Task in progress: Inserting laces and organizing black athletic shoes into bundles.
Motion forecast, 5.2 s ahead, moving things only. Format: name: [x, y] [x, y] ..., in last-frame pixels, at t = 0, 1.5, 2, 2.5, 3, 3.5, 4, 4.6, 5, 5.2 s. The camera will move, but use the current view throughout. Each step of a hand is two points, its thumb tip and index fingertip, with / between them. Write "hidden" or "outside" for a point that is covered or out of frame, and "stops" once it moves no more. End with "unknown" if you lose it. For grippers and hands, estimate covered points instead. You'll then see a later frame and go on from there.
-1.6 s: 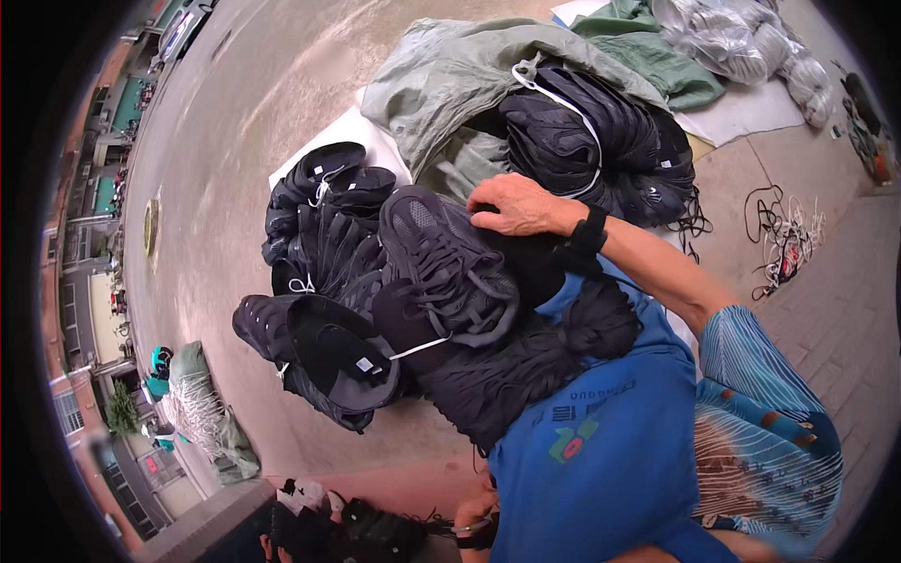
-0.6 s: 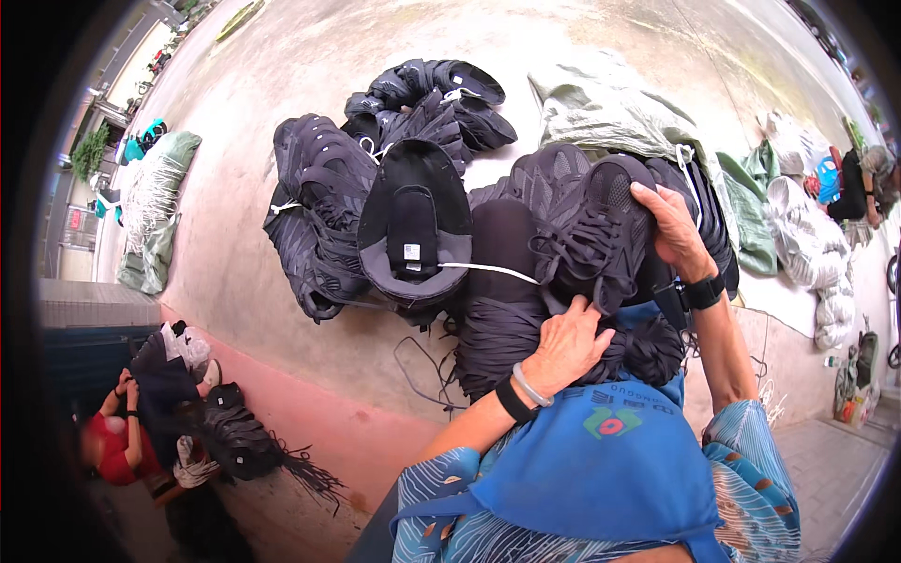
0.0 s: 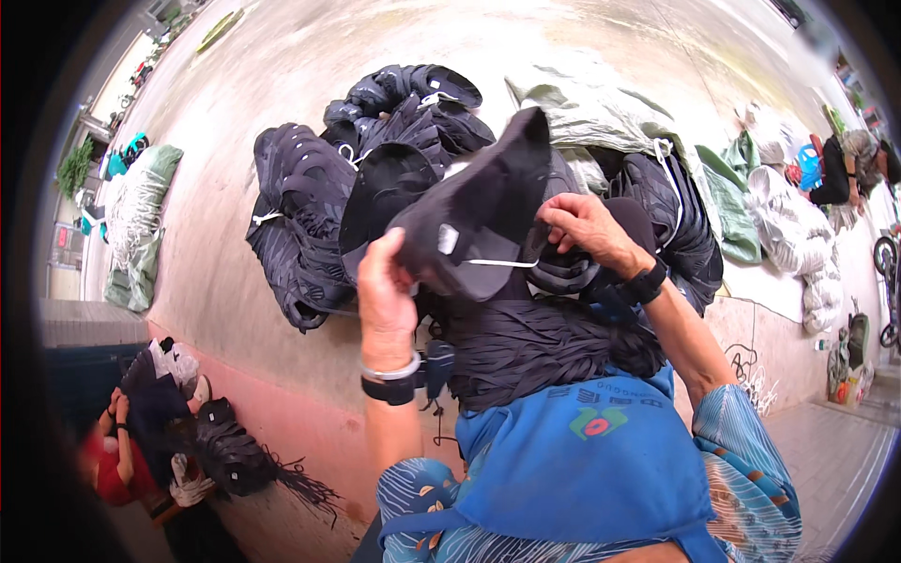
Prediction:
black shoe upper with mesh tongue: [476, 211] [536, 224] [538, 222] [544, 221] [545, 219] [544, 217] [543, 217] [550, 227] [555, 229] [541, 231]
left hand: [390, 227]/[401, 242] [529, 264]/[541, 215] [546, 266]/[544, 231] [560, 293]/[549, 293] [537, 267]/[540, 247] [532, 262]/[540, 216] [528, 279]/[542, 232] [543, 291]/[537, 234] [528, 253]/[525, 222] [514, 255]/[501, 251]
right hand: [545, 211]/[539, 220] [582, 267]/[589, 255] [567, 266]/[581, 233] [586, 302]/[586, 291] [575, 292]/[584, 277] [566, 244]/[586, 240] [569, 266]/[577, 257] [596, 250]/[598, 245] [653, 315]/[652, 302] [644, 310]/[642, 294]

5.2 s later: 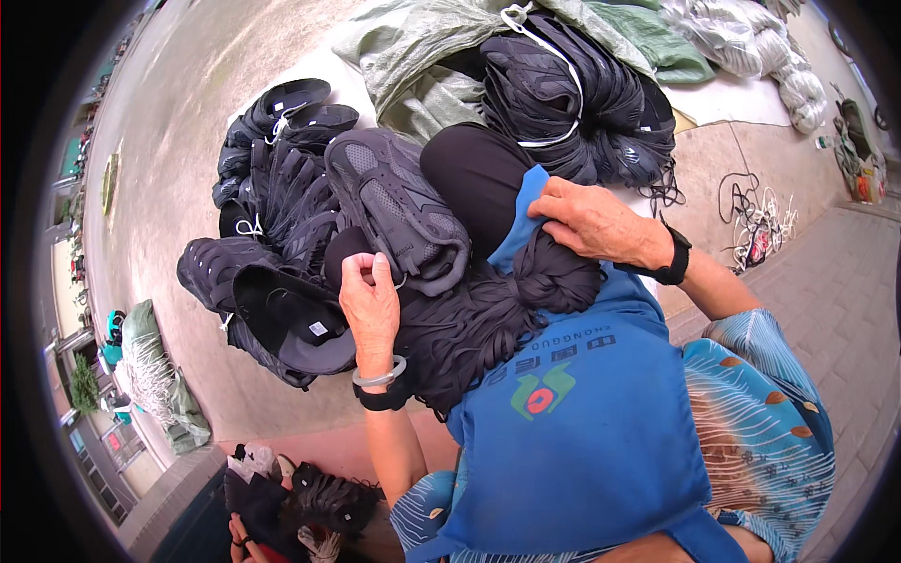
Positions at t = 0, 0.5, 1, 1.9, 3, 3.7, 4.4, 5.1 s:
black shoe upper with mesh tongue: [397, 210] [382, 199] [384, 202] [385, 200] [393, 207] stops
flat black shoelace: hidden hidden hidden hidden [549, 232] [729, 82] [384, 304] [463, 168]
left hand: [380, 255]/[372, 255] [398, 268]/[389, 272] [375, 255]/[368, 262] [399, 258]/[373, 219] [534, 304]/[524, 263] [540, 300]/[521, 242] [238, 299]/[290, 301] [243, 323]/[270, 319]
right hand: [553, 229]/[539, 214] [434, 256]/[414, 218] [426, 255]/[405, 236] [439, 243]/[409, 219] [562, 230]/[554, 222] [804, 34]/[795, 28] [475, 337]/[461, 318] [648, 9]/[638, 19]

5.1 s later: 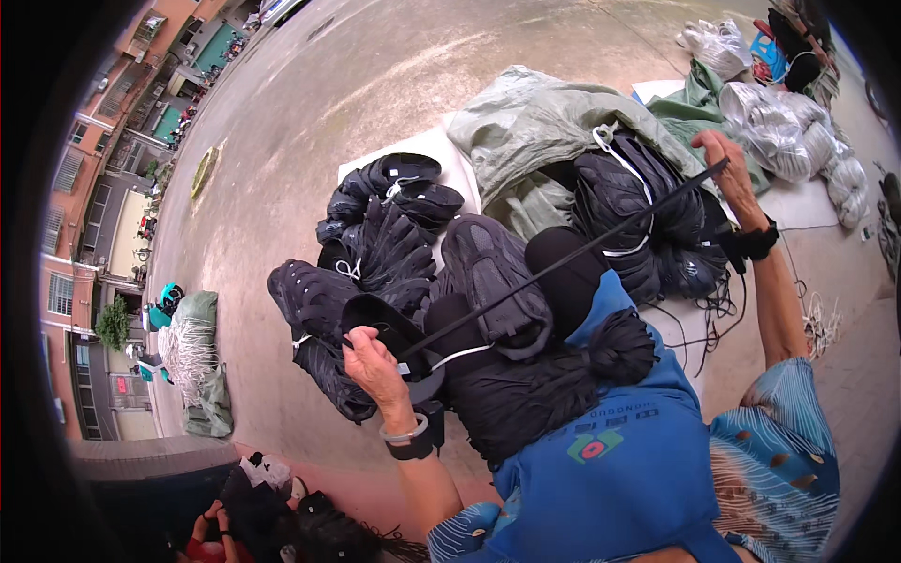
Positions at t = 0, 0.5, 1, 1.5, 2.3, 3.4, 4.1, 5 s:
flat black shoelace: [563, 260] [482, 343] [509, 311] [488, 287] [488, 291] [534, 303] [518, 321] [513, 333]
left hand: [353, 331]/[376, 337] [458, 330]/[450, 303] [517, 327]/[506, 295] [459, 321]/[459, 330] [479, 300]/[476, 295] [379, 336]/[384, 320] [469, 277]/[465, 284] [477, 263]/[474, 278]
right hand: [706, 138]/[700, 146] [511, 310]/[515, 301] [522, 300]/[508, 283] [539, 271]/[531, 260] [513, 271]/[508, 262] [576, 253]/[581, 247] [538, 277]/[538, 270] [500, 252]/[506, 249]

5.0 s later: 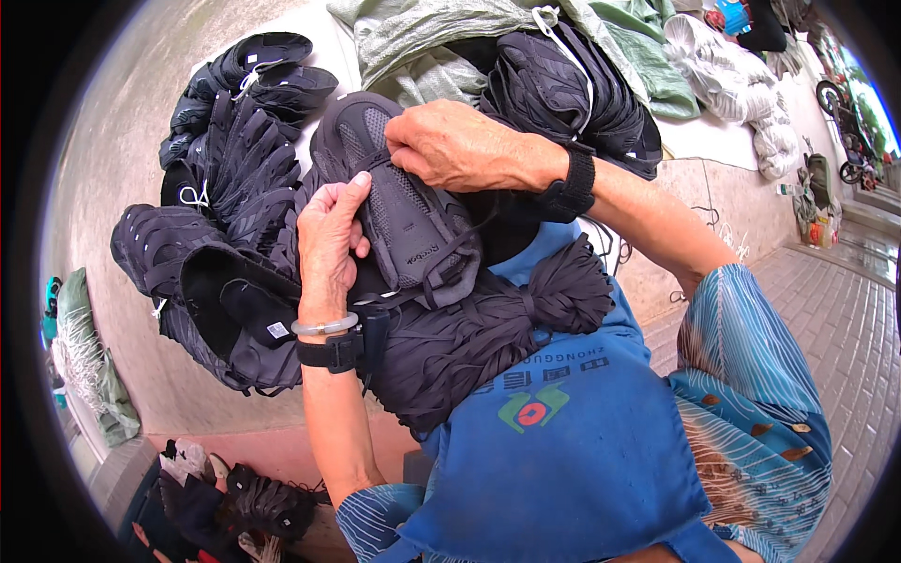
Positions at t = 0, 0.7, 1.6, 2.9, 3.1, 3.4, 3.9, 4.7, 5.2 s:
flat black shoelace: [425, 274] [428, 270] [413, 279] [377, 231] [372, 218] [325, 226] [328, 229] [273, 282] [317, 390]
left hand: [362, 173]/[357, 195] [364, 175]/[356, 196] [365, 185]/[353, 185] [308, 209]/[317, 201] [275, 235]/[281, 208] [311, 237]/[331, 222] [349, 228]/[362, 208] unknown
right hand: [400, 155]/[409, 149] [389, 163]/[395, 154] [396, 171]/[394, 158] [372, 219]/[370, 203] [387, 404]/[379, 391] [339, 219]/[327, 215] [340, 224]/[323, 213] [489, 264]/[488, 240] [407, 256]/[394, 231]

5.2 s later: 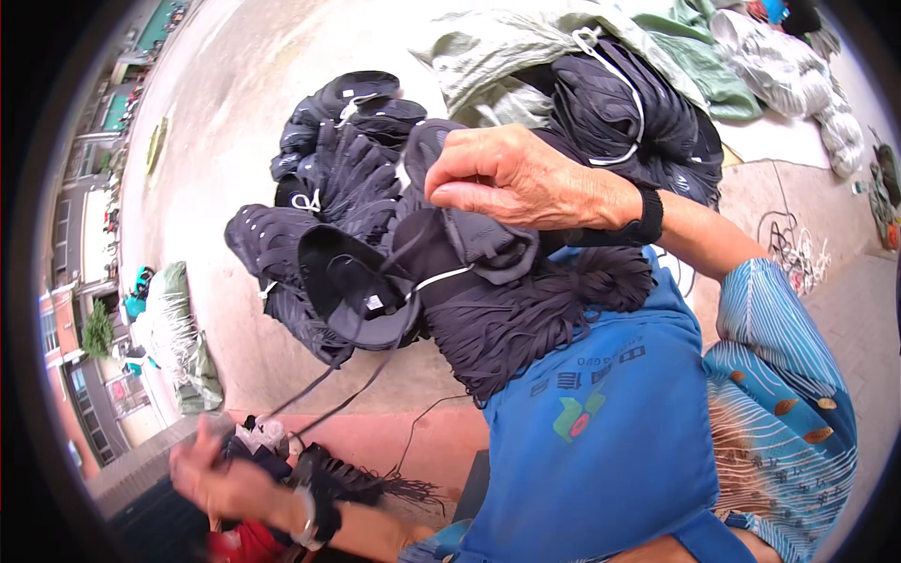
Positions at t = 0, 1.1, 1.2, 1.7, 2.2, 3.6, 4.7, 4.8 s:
flat black shoelace: [387, 303] [525, 148] [509, 153] [454, 188] [456, 170] stops
left hand: [203, 454]/[187, 443] [234, 356]/[237, 345] [276, 313]/[273, 297] [425, 199]/[427, 197] [425, 205]/[435, 217] [392, 199]/[376, 186] [423, 185]/[421, 189] [422, 182]/[420, 185]

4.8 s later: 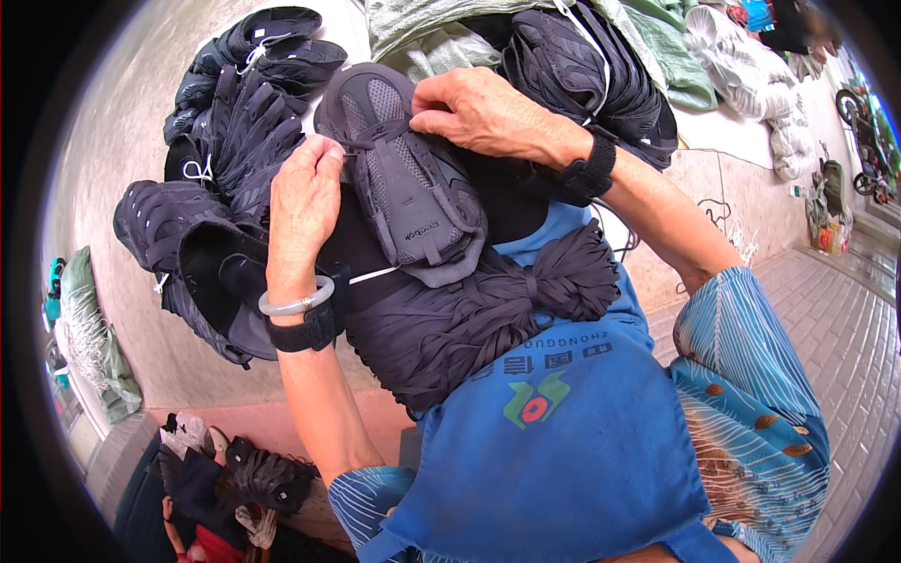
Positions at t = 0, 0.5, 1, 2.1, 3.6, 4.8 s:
black shoe upper with mesh tongue: [401, 172] [403, 172] [405, 172] [407, 172] [421, 169] [421, 169]
flat black shoelace: [377, 137] [381, 137] [391, 132] [399, 127] [414, 118] [418, 120]
left hand: [336, 152]/[332, 155] [349, 148]/[344, 153] [359, 150]/[347, 157] [399, 141]/[376, 147] [412, 138]/[388, 146] [418, 139]/[392, 145]
right hand: [417, 123]/[423, 112] [418, 117]/[431, 115] [424, 176]/[429, 124] [434, 159]/[441, 141] [454, 151]/[461, 137] [453, 144]/[453, 130]

